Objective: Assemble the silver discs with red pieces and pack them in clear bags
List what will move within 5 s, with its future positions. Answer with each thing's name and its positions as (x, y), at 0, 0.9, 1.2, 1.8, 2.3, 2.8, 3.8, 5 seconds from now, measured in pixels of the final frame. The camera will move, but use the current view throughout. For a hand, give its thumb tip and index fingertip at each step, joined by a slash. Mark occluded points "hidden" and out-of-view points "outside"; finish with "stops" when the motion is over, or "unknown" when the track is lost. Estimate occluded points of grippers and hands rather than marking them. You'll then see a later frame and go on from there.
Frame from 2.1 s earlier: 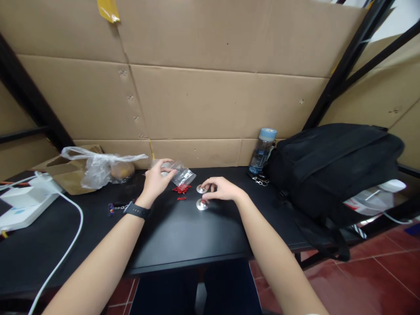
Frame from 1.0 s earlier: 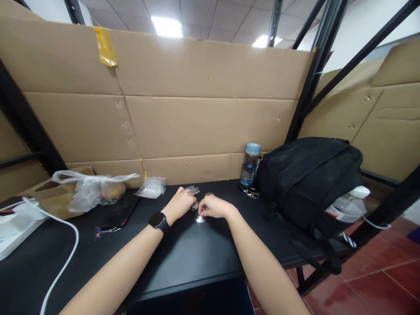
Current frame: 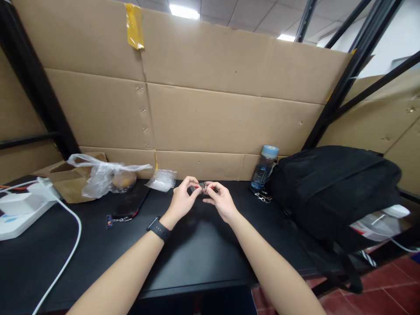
clear plastic bag: hidden (201, 188) (203, 191) (206, 199) (205, 202) (204, 202) (206, 205) (209, 201)
silver disc: (205, 188) (212, 187) (222, 181) (220, 189) (219, 211) (214, 207) hidden (209, 202)
left hand: (199, 189)/(197, 184) (199, 192)/(199, 187) (198, 199)/(199, 194) (204, 215)/(210, 211) (199, 223)/(212, 219) (198, 223)/(212, 222) (195, 225)/(211, 221) (199, 202)/(205, 199)
right hand: (209, 189)/(209, 191) (209, 193)/(211, 181) (219, 186)/(222, 175) (217, 196)/(218, 185) (220, 219)/(217, 212) (212, 216)/(214, 211) (207, 202)/(209, 196) (217, 205)/(214, 197)

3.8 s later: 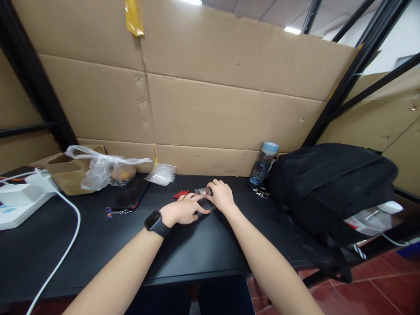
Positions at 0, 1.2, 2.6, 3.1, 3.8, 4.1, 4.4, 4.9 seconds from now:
clear plastic bag: (205, 199) (209, 196) (206, 182) (200, 180) (191, 180) stops
silver disc: hidden (209, 197) (207, 182) (200, 179) (192, 180) stops
small red piece: hidden hidden hidden hidden (182, 207) (184, 206) (187, 210) (190, 195)
left hand: (194, 218)/(210, 215) (199, 196)/(204, 193) (200, 185)/(202, 182) (194, 181)/(194, 183) (183, 178)/(186, 178) (183, 205)/(184, 203) (184, 209)/(185, 210) (191, 198)/(190, 198)
right hand: (206, 196)/(208, 190) (216, 199)/(213, 191) (213, 186)/(212, 188) (212, 184)/(210, 186) (221, 185)/(219, 183) (220, 197)/(218, 189) stops

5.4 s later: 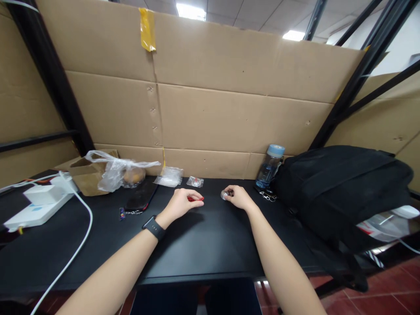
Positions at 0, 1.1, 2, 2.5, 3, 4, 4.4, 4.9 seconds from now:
silver disc: (224, 194) (198, 193) (199, 196) (200, 198) (204, 198) (214, 214) (210, 216) (210, 216)
small red piece: (199, 199) (193, 194) (194, 196) (197, 198) (203, 203) (213, 212) (210, 215) (210, 215)
left hand: (203, 204)/(202, 200) (197, 194)/(198, 196) (196, 195)/(197, 199) (198, 197)/(198, 201) (202, 207)/(204, 191) (189, 202)/(191, 201) (190, 200)/(190, 201) (193, 191)/(193, 192)
right hand: (227, 197)/(224, 194) (200, 201)/(199, 191) (201, 198)/(202, 198) (203, 199)/(202, 200) (206, 200)/(205, 200) (215, 211)/(216, 210) (226, 196)/(224, 191) (227, 198)/(226, 193)

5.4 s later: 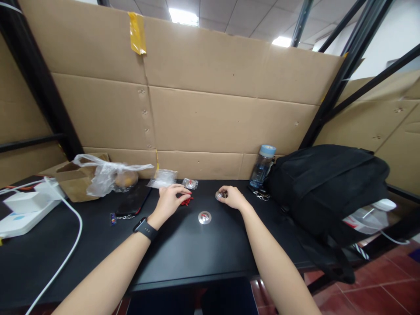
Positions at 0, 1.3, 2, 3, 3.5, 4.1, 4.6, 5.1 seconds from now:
silver disc: (205, 217) (205, 217) (205, 217) (202, 219) (203, 215) (200, 195) (199, 195) (208, 189)
silver disc: (219, 195) (194, 194) (196, 195) (198, 202) (195, 195) (198, 195) (197, 195) hidden
small red piece: (188, 196) (189, 195) (193, 196) (193, 201) (189, 195) (194, 195) (193, 195) (204, 190)
left hand: (190, 195)/(189, 195) (191, 195)/(194, 196) (192, 197)/(195, 200) (197, 199)/(199, 201) (192, 195)/(193, 198) (197, 197)/(198, 198) (197, 198)/(198, 199) (160, 186)/(161, 187)
right hand: (220, 200)/(219, 194) (192, 202)/(197, 196) (198, 198)/(198, 202) (203, 224)/(202, 217) (204, 214)/(204, 216) (201, 193)/(203, 194) (198, 198)/(197, 190) (206, 194)/(207, 184)

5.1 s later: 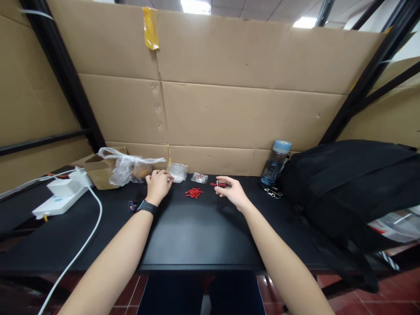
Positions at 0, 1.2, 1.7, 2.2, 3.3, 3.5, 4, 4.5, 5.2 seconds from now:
clear plastic bag: hidden (222, 200) (217, 197) (217, 198) (215, 199) (214, 198) (217, 205) (217, 204) (216, 192)
silver disc: (218, 184) (226, 188) (230, 199) (228, 205) (223, 207) (220, 206) (218, 203) (217, 199) (216, 192)
left hand: (172, 179)/(173, 180) (220, 217)/(221, 210) (219, 218)/(224, 210) (215, 221)/(223, 214) (212, 227)/(223, 219) (212, 227)/(223, 218) (210, 225)/(222, 218) (209, 209)/(213, 200) (208, 197)/(206, 191)
right hand: (216, 188)/(217, 179) (224, 194)/(222, 184) (228, 211)/(228, 202) (227, 216)/(228, 207) (223, 218)/(225, 209) (224, 215)/(221, 207) (217, 201)/(216, 191) (223, 194)/(218, 195) (223, 197)/(223, 198)

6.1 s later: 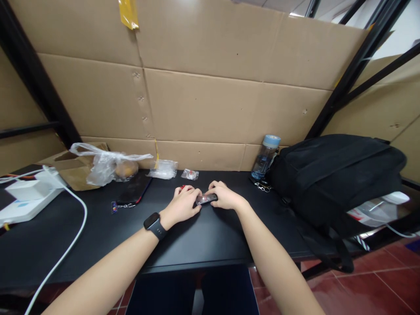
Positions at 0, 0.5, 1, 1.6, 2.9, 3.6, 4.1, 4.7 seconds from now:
clear plastic bag: (206, 199) (206, 190) (202, 187) (206, 175) (202, 173) stops
silver disc: (205, 199) (206, 189) (202, 186) (207, 175) (202, 173) stops
silver disc: hidden hidden hidden (222, 187) (220, 185) (213, 179) (198, 183) (198, 183)
left hand: (199, 205)/(202, 200) (196, 189)/(198, 194) (195, 187)/(196, 190) (187, 184)/(189, 186) (186, 191)/(189, 188) (187, 184)/(188, 184) (195, 185)/(195, 186) (195, 186)/(196, 187)
right hand: (213, 204)/(204, 198) (213, 187)/(210, 182) (209, 188)/(208, 180) (214, 176)/(215, 168) (221, 190)/(219, 181) (215, 186)/(213, 175) (199, 193)/(200, 177) (197, 194)/(201, 184)

